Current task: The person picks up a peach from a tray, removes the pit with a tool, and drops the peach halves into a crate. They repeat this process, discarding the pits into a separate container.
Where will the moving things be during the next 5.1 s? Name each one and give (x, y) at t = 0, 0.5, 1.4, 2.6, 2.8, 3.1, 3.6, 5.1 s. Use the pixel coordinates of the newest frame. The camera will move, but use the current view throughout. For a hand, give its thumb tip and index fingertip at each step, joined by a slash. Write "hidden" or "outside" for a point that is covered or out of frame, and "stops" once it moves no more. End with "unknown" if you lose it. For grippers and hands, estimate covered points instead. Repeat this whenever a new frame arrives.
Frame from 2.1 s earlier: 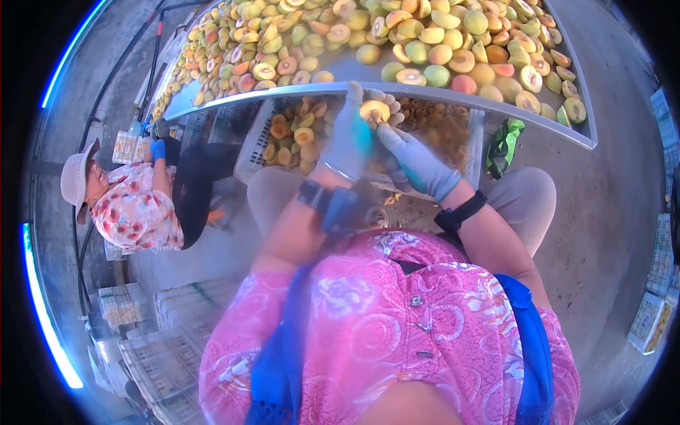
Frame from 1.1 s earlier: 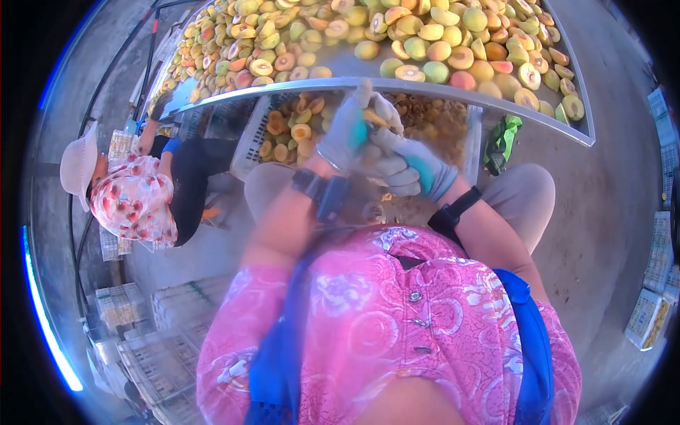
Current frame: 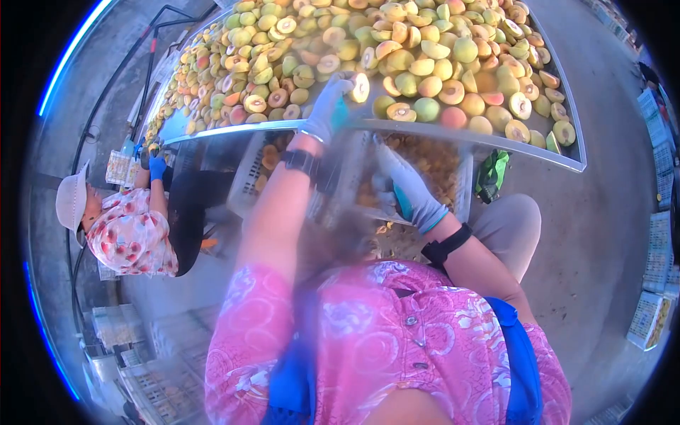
metal pitting tool: (377, 140) (382, 139) (380, 147) (370, 171) (369, 173) (368, 178) (400, 151) (391, 147)
blushed yellow peach half: (359, 87) (374, 133) (377, 142) (371, 160) (370, 169) (361, 164) hidden hidden
left hand: (352, 83)/(358, 78) (360, 125)/(378, 120) (353, 122)/(383, 128) (351, 124)/(384, 147) (362, 133)/(385, 162) (336, 132)/(368, 152) (366, 116)/(369, 96) (367, 121)/(398, 122)
right hand: (386, 150)/(371, 166) (386, 153)/(379, 163) (383, 162)/(373, 162) (379, 173)/(362, 190) (382, 182)/(371, 204) (385, 181)/(380, 208) (411, 158)/(393, 174) (396, 157)/(391, 169)

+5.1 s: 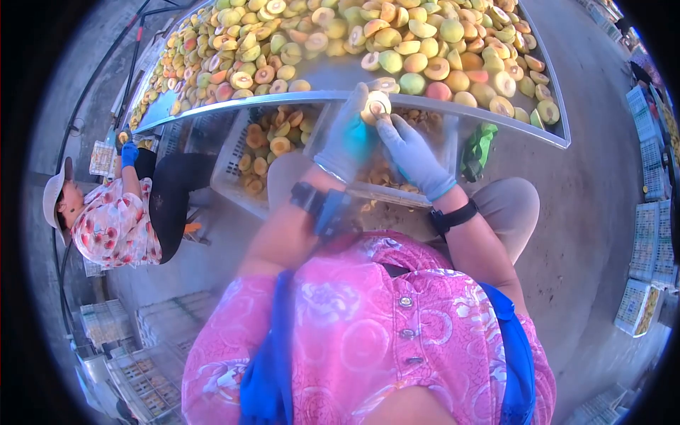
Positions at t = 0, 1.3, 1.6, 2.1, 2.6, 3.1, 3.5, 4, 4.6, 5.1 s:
metal pitting tool: (378, 112) hidden (332, 144) (383, 140) (369, 121) (349, 98) (335, 92) (339, 101) (326, 118) (332, 127)
yellow peach half: (375, 105) (347, 139) (334, 131) hidden hidden hidden hidden hidden hidden hidden
yellow peach half: (385, 85) (385, 85) (385, 85) (385, 85) (389, 80) (335, 91) (334, 94) (330, 98) (328, 104) (338, 109)
left hand: (355, 87)/(385, 89) (337, 99)/(361, 130) (318, 95)/(346, 119) (307, 93)/(300, 90) (391, 84)/(379, 69) (322, 83)/(338, 78) (306, 85)/(328, 73) (314, 89)/(327, 82) (297, 80)/(331, 91) (303, 79)/(343, 94)
right hand: (383, 121)/(377, 134) (350, 153)/(347, 165) (350, 148)/(340, 173) (387, 140)/(379, 152) (392, 122)/(383, 138) (352, 104)/(344, 119) (337, 101)/(335, 113) (333, 112)/(339, 111) (328, 121)/(328, 141) (335, 127)/(333, 143)

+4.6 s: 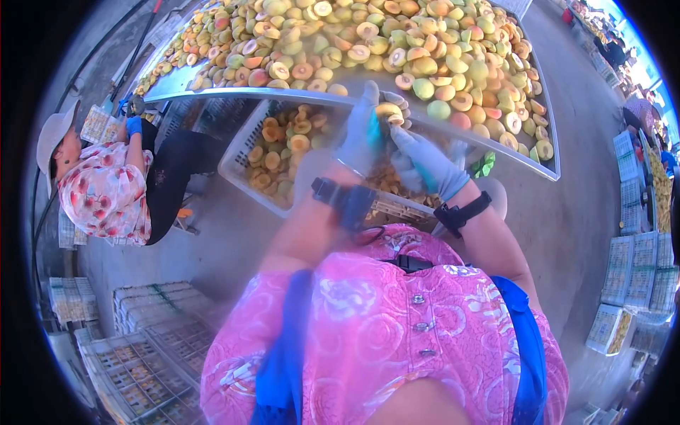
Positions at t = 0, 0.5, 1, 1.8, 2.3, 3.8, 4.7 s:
metal pitting tool: (393, 124) (397, 133) (406, 135) (419, 138) (428, 150) (410, 126) (408, 139)
yellow peach half: (389, 113) (397, 119) (401, 128) (344, 110) hidden hidden hidden
yellow peach half: (405, 81) (405, 81) (405, 81) (405, 81) hidden (408, 120) (408, 128)
left hand: (372, 84)/(398, 102) (380, 86)/(403, 108) (383, 89)/(408, 118) (329, 85)/(347, 89) (412, 81)/(398, 69) (398, 96)/(416, 109) (396, 93)/(419, 121)
right hand: (395, 127)/(389, 144) (401, 134)/(394, 147) (402, 141)/(397, 156) (427, 144)/(422, 159) (429, 149)/(421, 161) (412, 136)/(403, 137) (414, 143)/(404, 156)

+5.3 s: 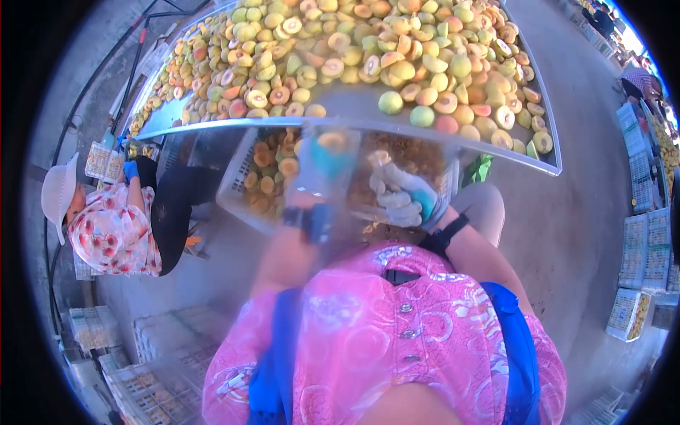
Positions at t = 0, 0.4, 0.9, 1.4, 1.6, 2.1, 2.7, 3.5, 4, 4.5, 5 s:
metal pitting tool: (380, 161) (391, 158) (386, 162) (395, 142) (392, 141) (388, 146) (381, 149) (374, 167) (377, 170) (395, 168) (394, 163)
orange peach half: hidden hidden (387, 68) (380, 124) (383, 132) (383, 138) (378, 141) (374, 156) (368, 151) hidden hidden
left hand: (312, 120)/(337, 126) (381, 80)/(376, 61) (388, 76)/(383, 59) (379, 117)/(385, 116) (383, 129)/(387, 121) (370, 124)/(390, 124) (366, 131)/(384, 126) (355, 122)/(388, 144) (342, 124)/(376, 136) (357, 103)/(340, 90) (355, 93)/(361, 82)
right hand: (390, 168)/(384, 189) (395, 157)/(389, 175) (392, 164)/(383, 181) (398, 153)/(389, 157) (395, 149)/(389, 160) (390, 151)/(379, 160) (385, 153)/(369, 161) (378, 170)/(374, 186) (388, 173)/(384, 194) (395, 164)/(388, 179) (394, 160)/(385, 174)

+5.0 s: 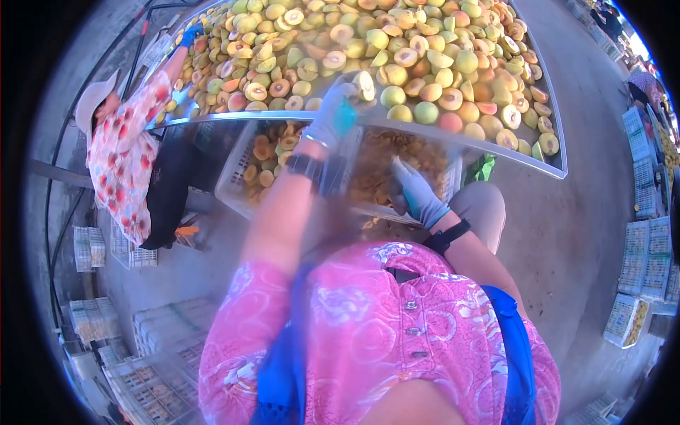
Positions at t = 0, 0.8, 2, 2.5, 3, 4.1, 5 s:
metal pitting tool: (395, 160) (379, 148) hidden hidden (405, 164) (397, 145) (389, 155)
yellow-green peach half: (363, 85) (373, 140) (382, 170) (375, 173) hidden hidden hidden
yellow peach half: hidden hidden hidden hidden hidden (387, 124) (380, 151)
left hand: (356, 88)/(363, 76) (354, 125)/(378, 121) (379, 137)/(390, 164) (366, 136)/(389, 161) (306, 110)/(305, 107) (382, 129)/(388, 115) (374, 141)/(389, 136)
right hand: (395, 157)/(385, 172) (380, 156)/(370, 164) (379, 183)/(370, 198) (380, 185)/(376, 208) (404, 164)/(396, 179) (405, 153)/(390, 170) (390, 164)/(382, 161)

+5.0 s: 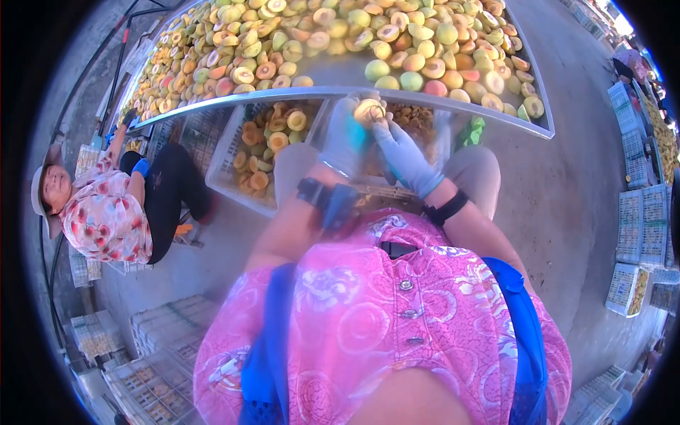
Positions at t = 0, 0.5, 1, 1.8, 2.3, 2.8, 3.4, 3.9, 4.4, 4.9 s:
metal pitting tool: (377, 116) (373, 122) (367, 129) (378, 125) (385, 123) (387, 127) (373, 117) (345, 104) (309, 123) (278, 132)
yellow peach half: (369, 112) (371, 113) (367, 118) (360, 128) (309, 122) hidden hidden hidden hidden hidden
yellow-green peach half: (377, 70) (377, 70) (377, 70) (377, 70) (377, 70) (381, 66) (349, 85) (338, 108) (305, 115) (278, 123)
left hand: (361, 102)/(376, 98) (347, 85)/(375, 101) (345, 86)/(374, 106) (344, 94)/(364, 120) (296, 97)/(316, 100) (397, 72)/(370, 55) (327, 78)/(347, 70) (316, 96)/(336, 88) (286, 108)/(298, 103) (254, 111)/(275, 109)
right hand: (379, 122)/(371, 123) (375, 130)/(367, 143) (375, 131)/(364, 144) (369, 143)/(366, 161) (393, 126)/(387, 142) (387, 123)/(387, 146) (381, 122)/(366, 130) (345, 114)/(340, 123) (310, 127)/(307, 136) (281, 139)/(284, 149)

